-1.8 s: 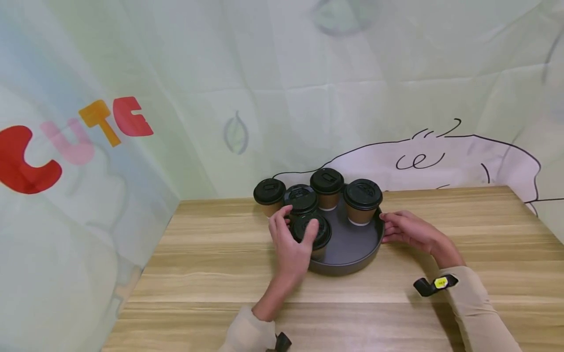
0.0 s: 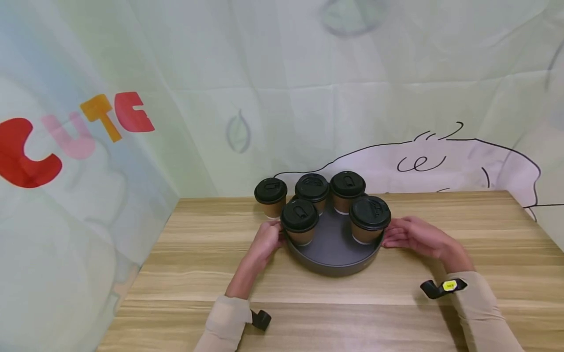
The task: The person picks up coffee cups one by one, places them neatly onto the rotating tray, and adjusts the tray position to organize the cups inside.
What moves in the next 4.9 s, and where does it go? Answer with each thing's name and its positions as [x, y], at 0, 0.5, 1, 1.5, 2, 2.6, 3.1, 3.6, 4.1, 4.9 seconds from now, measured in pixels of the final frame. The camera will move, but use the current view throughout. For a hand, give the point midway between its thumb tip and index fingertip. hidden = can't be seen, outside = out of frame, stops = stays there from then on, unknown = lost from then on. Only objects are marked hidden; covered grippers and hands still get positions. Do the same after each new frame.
brown coffee cup with black lid: [271, 198] [271, 198] [271, 198] [271, 198] [271, 198] [270, 198] [269, 199] [259, 200] [258, 201] [325, 234]
left hand: [276, 223] [276, 223] [276, 223] [275, 223] [243, 197] [259, 189] [259, 192] [249, 192] [250, 195] [318, 226]

